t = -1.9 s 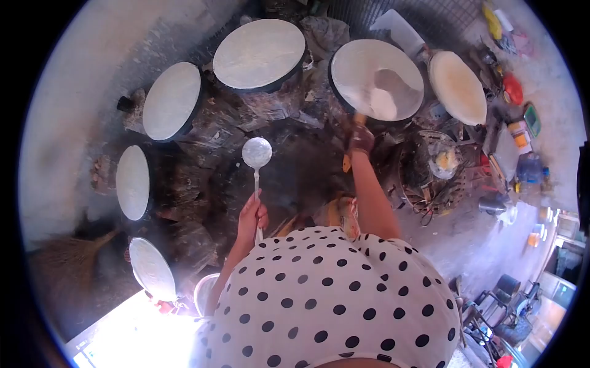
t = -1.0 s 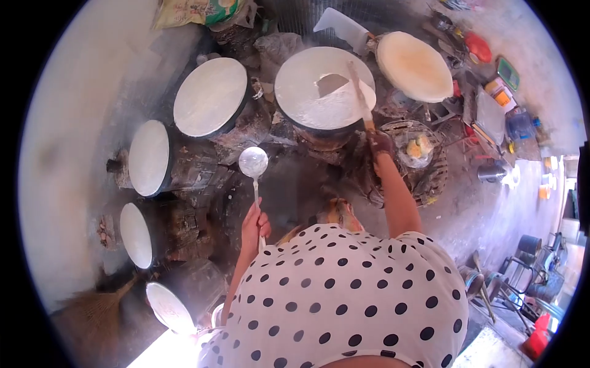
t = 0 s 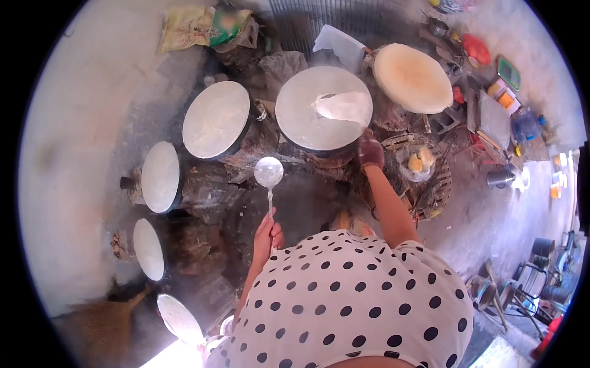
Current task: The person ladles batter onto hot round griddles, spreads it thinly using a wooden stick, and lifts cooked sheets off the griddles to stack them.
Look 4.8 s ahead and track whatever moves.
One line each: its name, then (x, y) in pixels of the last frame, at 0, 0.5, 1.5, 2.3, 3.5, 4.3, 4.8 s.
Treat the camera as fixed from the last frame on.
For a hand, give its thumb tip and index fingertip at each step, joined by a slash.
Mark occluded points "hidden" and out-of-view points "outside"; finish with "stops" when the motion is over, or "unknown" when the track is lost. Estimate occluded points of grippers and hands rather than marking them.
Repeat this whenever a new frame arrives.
metal ladle: (270, 192) (280, 188) (278, 137) (303, 101) (167, 305) (209, 333) (203, 337)
long flat wooden stick: (361, 124) (348, 129) (319, 151) (354, 131) (151, 253) (173, 335) (142, 339)
thin round cooked sheet: (180, 319) (180, 319) (180, 319) (180, 319) (180, 319) (177, 315) (154, 327)
left hand: (270, 220)/(275, 209) (278, 213)/(283, 205) (276, 155)/(280, 155) (301, 107)/(306, 107) (176, 308)/(177, 304) (205, 329)/(208, 326) (203, 334)/(203, 332)
right hand: (358, 142)/(358, 135) (356, 142)/(355, 136) (332, 157)/(327, 152) (373, 163)/(373, 151) (163, 251)/(168, 246) (164, 323)/(163, 322) (142, 329)/(141, 327)

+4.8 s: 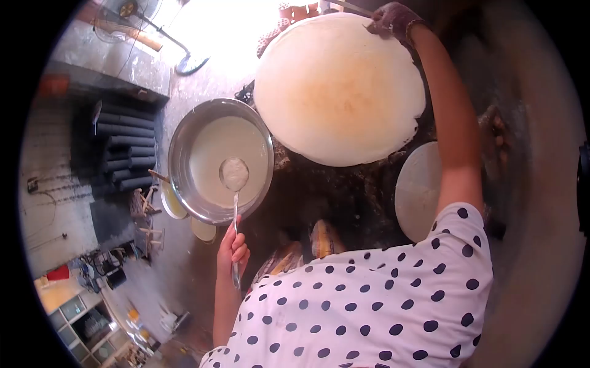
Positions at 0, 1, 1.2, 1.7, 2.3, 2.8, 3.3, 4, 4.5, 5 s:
metal ladle: (236, 202) (317, 330) (302, 361) (287, 366) (206, 256) (224, 154) (228, 173) (151, 184) (243, 125) (360, 106)
long flat wooden stick: (356, 8) outside outside outside (294, 294) (243, 193) (240, 190) (195, 172) (316, 171) (393, 159)
thin round cooked sheet: (339, 90) outside outside outside hidden hidden hidden hidden hidden hidden
left hand: (231, 230)/(239, 218) (300, 322)/(306, 325) (291, 355)/(294, 358) (274, 363)/(277, 364) (192, 258)/(200, 254) (220, 166)/(225, 165) (226, 180)/(232, 176) (147, 200)/(156, 191) (233, 144)/(245, 134) (355, 118)/(360, 116)
right hand: (372, 33)/(377, 34) outside outside outside (275, 307)/(276, 303) (251, 204)/(253, 195) (246, 212)/(249, 201) (230, 187)/(221, 174) (340, 220)/(342, 205) (385, 197)/(396, 187)

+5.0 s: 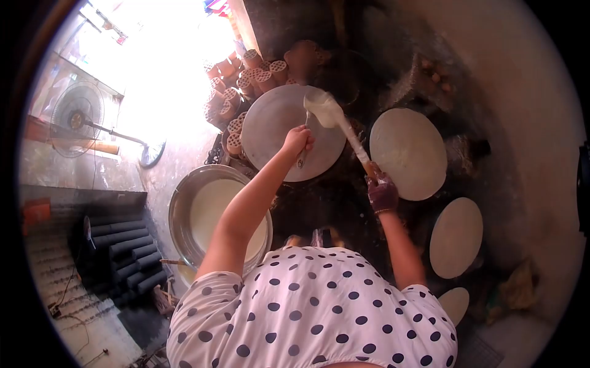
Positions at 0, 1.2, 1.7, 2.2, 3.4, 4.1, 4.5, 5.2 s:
metal ladle: (308, 118) (214, 207) (216, 252) (213, 258) (223, 272) (231, 284) (216, 265) (204, 276)
long flat wooden stick: (355, 144) (325, 126) (323, 122) (323, 119) (310, 129) (316, 136) (337, 147) (260, 185)
left hand: (309, 129)/(312, 125) (218, 236)/(224, 236) (226, 262)/(225, 265) (226, 273)/(224, 274) (235, 281)/(235, 284) (245, 292)/(244, 295) (235, 282)/(233, 283) (219, 294)/(217, 294)
right hand: (367, 176)/(370, 163) (332, 144)/(335, 137) (330, 137)/(331, 128) (326, 138)/(327, 127) (319, 139)/(315, 130) (335, 137)/(326, 129) (356, 165)/(352, 154) (270, 198)/(270, 205)

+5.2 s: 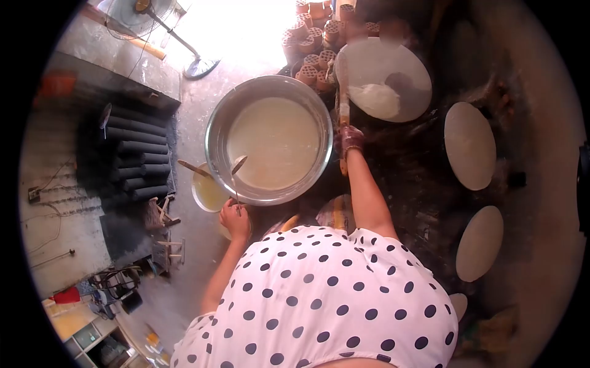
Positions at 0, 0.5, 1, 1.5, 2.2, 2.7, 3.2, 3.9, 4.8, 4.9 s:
metal ladle: (234, 182) (243, 170) (267, 160) (294, 143) (331, 133) (358, 109) (376, 102) (387, 174) (427, 196) (406, 181)
long flat wooden stick: (344, 106) (360, 120) (381, 127) (405, 124) (422, 106) (413, 110) (396, 137) (380, 180) (430, 227) (432, 226)
left hand: (242, 208)/(240, 208) (249, 196)/(247, 196) (277, 184)/(273, 185) (307, 166)/(308, 165) (335, 160)/(335, 152) (359, 126)/(360, 124) (379, 111)/(387, 110) (379, 189)/(381, 186) (409, 202)/(418, 205) (389, 195)/(398, 193)
right hand: (349, 122)/(345, 128) (371, 135)/(367, 142) (396, 145)/(394, 151) (413, 147)/(410, 153) (421, 119)/(419, 115) (424, 131)/(423, 125) (412, 138)/(408, 138) (393, 207)/(398, 198) (409, 257)/(407, 257) (411, 259)/(409, 257)

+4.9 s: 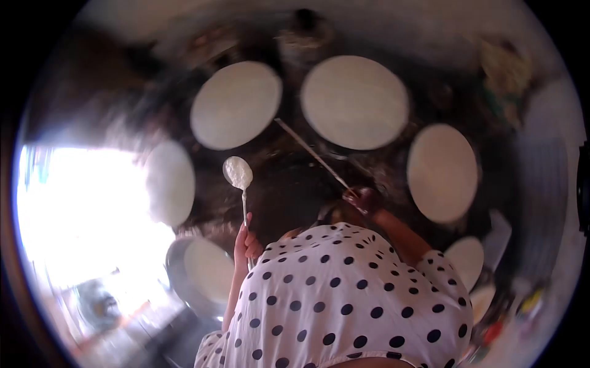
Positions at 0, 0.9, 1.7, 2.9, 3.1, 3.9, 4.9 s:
metal ladle: (244, 200) hidden (242, 251) stops
long flat wooden stick: (321, 161) (430, 183) (413, 134) (500, 154) (491, 168) (482, 207) (461, 195)
left hand: (244, 227)/(249, 214) (262, 250)/(260, 250) (235, 313)/(242, 301) (492, 253)/(490, 261) (501, 238)/(498, 246) (505, 212)/(502, 213) (450, 318)/(451, 308)
right hand: (346, 196)/(346, 196) (405, 210)/(406, 219) (393, 141)/(392, 144) (489, 167)/(485, 172) (481, 173)/(477, 178) (469, 201)/(464, 200) (444, 199)/(440, 199)

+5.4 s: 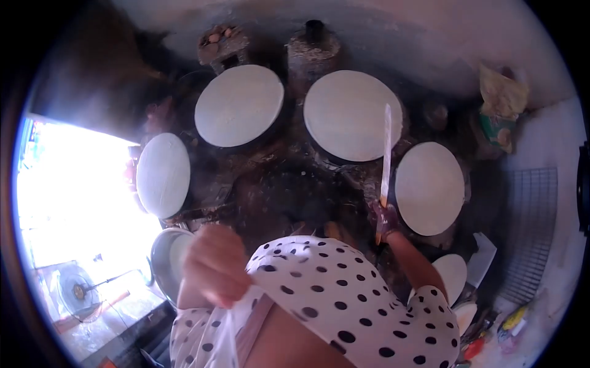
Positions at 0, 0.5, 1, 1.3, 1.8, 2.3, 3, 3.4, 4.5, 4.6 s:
long flat wooden stick: (385, 173) (320, 134) (301, 80) (295, 70) (280, 68) (279, 67) (309, 97) (311, 96) (358, 151) (372, 186)
thin round cooked sheet: (239, 105) (239, 105) (239, 105) (239, 105) (239, 105) (228, 103) (225, 95) (217, 77) (242, 115) (248, 136)
left hand: (235, 317)/(243, 296) (134, 311)/(153, 320) (121, 315)/(130, 318) (139, 236)/(145, 231) (226, 214)/(229, 211) (250, 130)/(244, 125) (244, 111)/(245, 107) (210, 72)/(212, 71) (243, 146)/(248, 141) (254, 158)/(258, 154)
right hand: (375, 204)/(373, 206) (308, 164)/(307, 166) (296, 93)/(301, 101) (287, 86)/(299, 88) (281, 86)/(293, 88) (275, 76)/(280, 84) (304, 122)/(311, 126) (305, 116)/(310, 124) (343, 172)/(342, 185) (351, 204)/(349, 214)

